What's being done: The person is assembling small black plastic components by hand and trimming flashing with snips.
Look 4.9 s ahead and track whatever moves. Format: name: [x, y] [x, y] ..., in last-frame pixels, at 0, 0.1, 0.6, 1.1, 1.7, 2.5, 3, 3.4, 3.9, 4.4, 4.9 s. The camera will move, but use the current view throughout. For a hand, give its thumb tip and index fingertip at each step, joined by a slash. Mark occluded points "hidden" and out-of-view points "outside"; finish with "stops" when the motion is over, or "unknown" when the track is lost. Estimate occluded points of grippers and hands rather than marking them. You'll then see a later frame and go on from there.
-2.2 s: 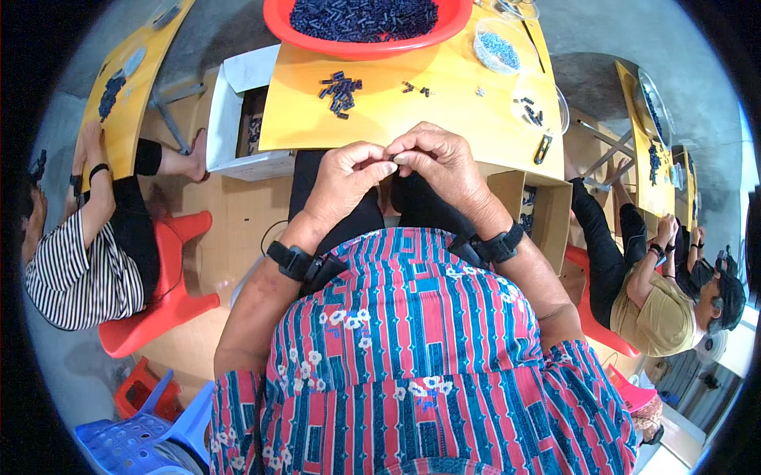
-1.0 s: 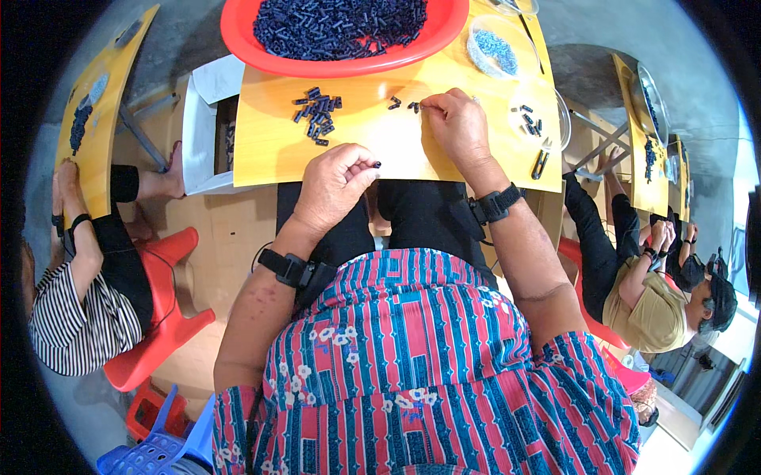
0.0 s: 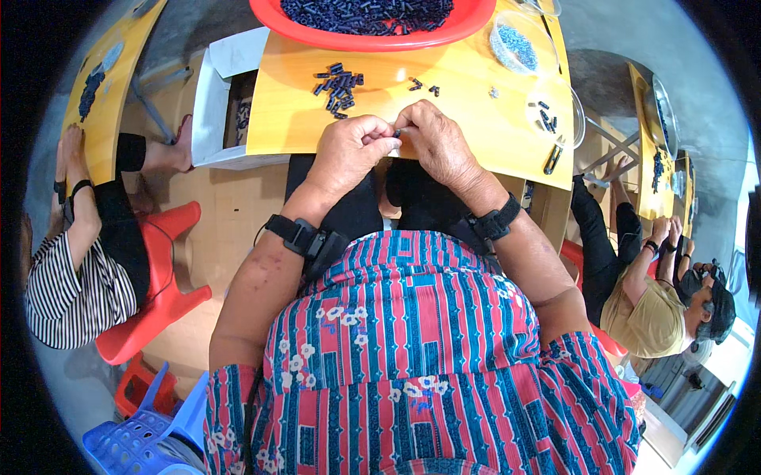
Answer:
right hand: [404, 134]/[404, 125] [404, 136]/[405, 125] [405, 145]/[397, 132] [405, 149]/[389, 136] [407, 131]/[391, 126] [407, 130]/[391, 119] [403, 128]/[398, 115] [405, 126]/[403, 115] [403, 131]/[398, 124] [411, 146]/[403, 126] [412, 142]/[403, 133]

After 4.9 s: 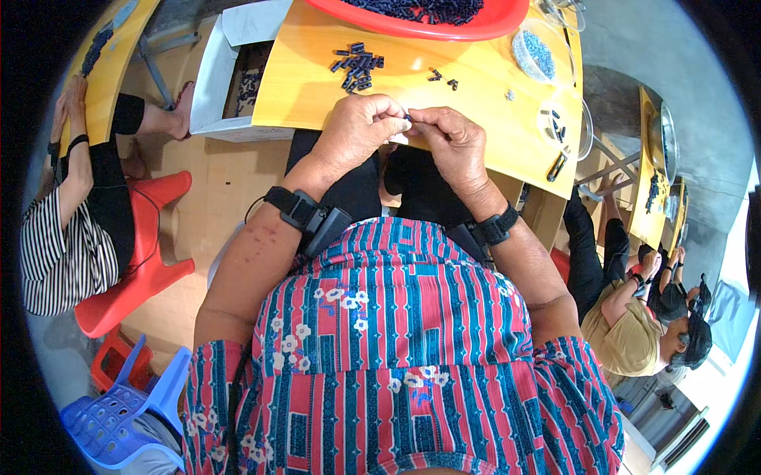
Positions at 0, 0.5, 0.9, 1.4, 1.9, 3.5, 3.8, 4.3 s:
small black plastic insert: [454, 85] [454, 85] [458, 85] [460, 88] [464, 99] [416, 117] stops
right hand: [421, 126]/[413, 116] [428, 132]/[422, 118] [454, 93]/[461, 81] [462, 92]/[462, 88] [465, 102]/[464, 93] [421, 112]/[409, 108] stops

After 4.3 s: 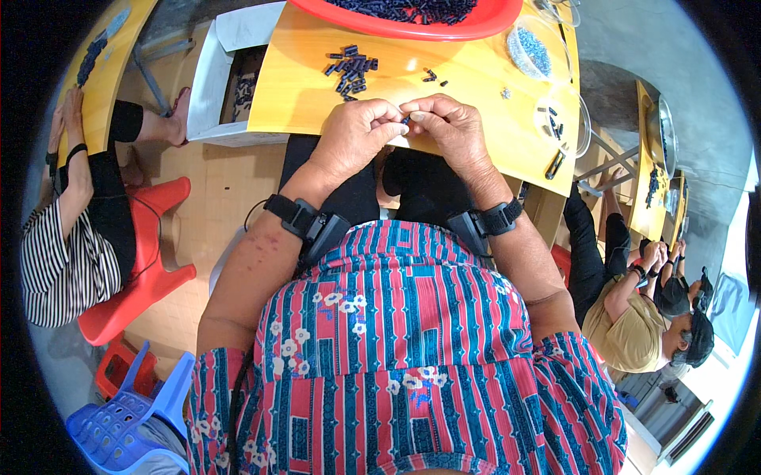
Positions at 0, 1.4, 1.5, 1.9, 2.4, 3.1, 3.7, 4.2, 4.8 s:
left hand: [401, 128]/[396, 126] [397, 122]/[391, 122] [396, 122]/[389, 122] [398, 124]/[394, 118] [399, 135]/[399, 127] [407, 139]/[404, 133] [403, 152]/[404, 145] [402, 149]/[400, 145] [401, 157]/[397, 152]
right hand: [414, 114]/[405, 112] [414, 117]/[405, 106] [414, 121]/[403, 110] [420, 121]/[413, 111] [409, 123]/[409, 122] [409, 132]/[412, 133] [415, 150]/[418, 147] [403, 144]/[409, 141] [407, 154]/[416, 152]

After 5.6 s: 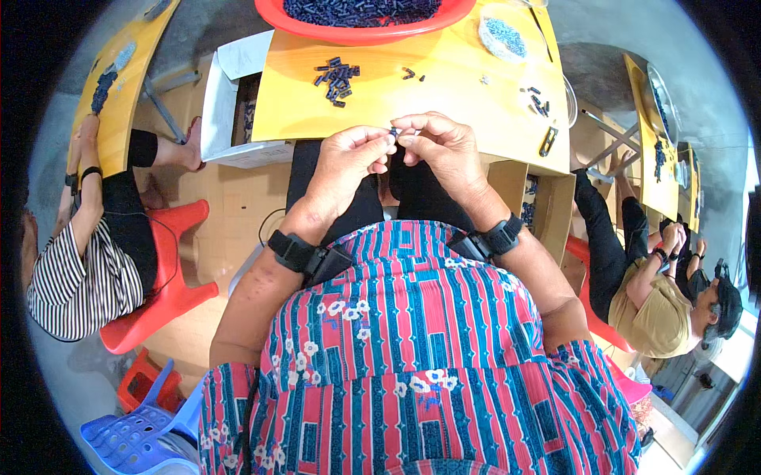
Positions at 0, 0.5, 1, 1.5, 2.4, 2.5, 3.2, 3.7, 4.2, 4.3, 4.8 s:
dark blue plastic housing: [392, 132] [398, 130] [463, 100] hidden hidden hidden hidden hidden hidden hidden hidden
dark blue plastic housing: [339, 103] [339, 103] [339, 103] [339, 103] [355, 99] [355, 100] [375, 117] [385, 136] [388, 147] [389, 146] [400, 147]
left hand: [386, 140]/[393, 140] [389, 134]/[395, 133] [380, 145]/[387, 140] [362, 163]/[368, 157] [373, 165]/[379, 157] [374, 165]/[380, 157] [376, 160]/[381, 153] [383, 141]/[391, 142] [380, 142]/[388, 142] [380, 141]/[388, 141] [385, 155]/[385, 152]
right hand: [405, 138]/[395, 123] [398, 144]/[395, 122] [459, 111]/[463, 91] [544, 91]/[546, 76] [379, 111]/[374, 102] [376, 110]/[372, 101] [392, 120]/[390, 112] [399, 134]/[397, 125] [399, 147]/[392, 136] [400, 145]/[392, 134] [396, 151]/[395, 141]

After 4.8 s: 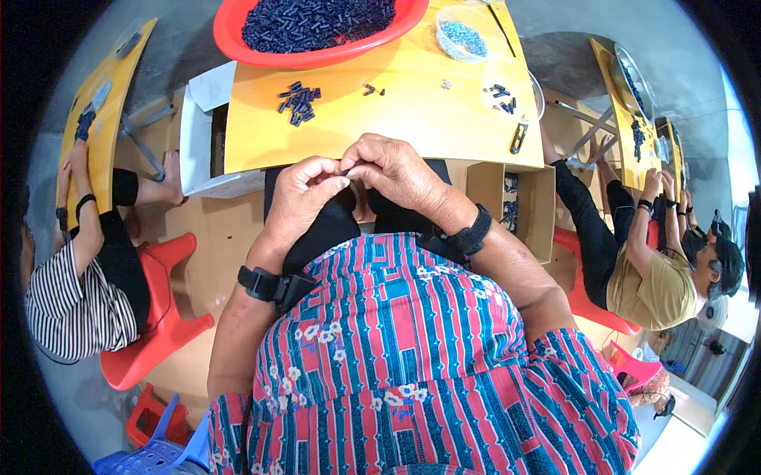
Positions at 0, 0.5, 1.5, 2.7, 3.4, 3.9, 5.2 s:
dark blue plastic housing: [344, 173] [332, 177] [337, 182] [338, 181] [332, 170] [331, 171] [323, 169]
right hand: [351, 177]/[349, 167] [452, 108]/[454, 97] [455, 103]/[456, 97] [432, 118]/[432, 118] [348, 157]/[339, 154] [338, 159]/[330, 160] [339, 167]/[323, 161]

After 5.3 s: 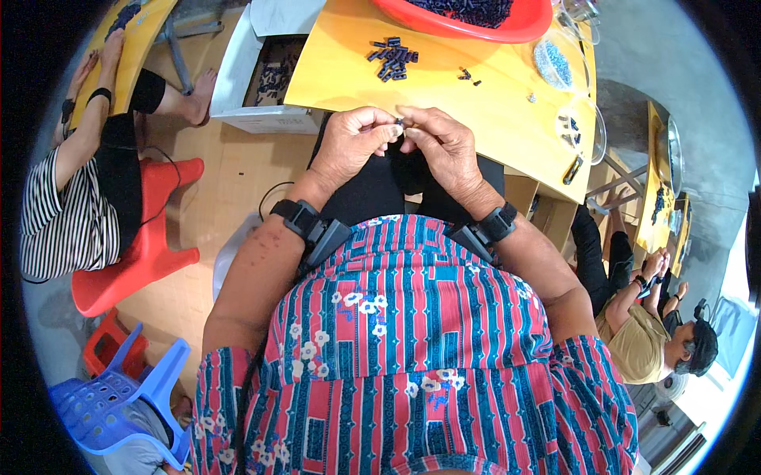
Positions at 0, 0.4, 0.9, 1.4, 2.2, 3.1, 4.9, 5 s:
dark blue plastic housing: [398, 122] [400, 123] [401, 131] [401, 132] [419, 139] [434, 145] stops
small black plastic insert: [477, 83] [477, 83] [477, 83] [471, 84] [443, 137] [447, 149] stops
left hand: [396, 131]/[397, 131] [396, 129]/[397, 132] [398, 139]/[395, 138] [398, 141]/[395, 139] [416, 148]/[416, 144] [429, 153]/[422, 149] [430, 153]/[426, 155] [429, 152]/[425, 154]
right hand: [412, 130]/[400, 116] [414, 127]/[406, 122] [458, 105]/[461, 96] [471, 90]/[475, 87] [444, 134]/[430, 122] [449, 142]/[442, 134] stops

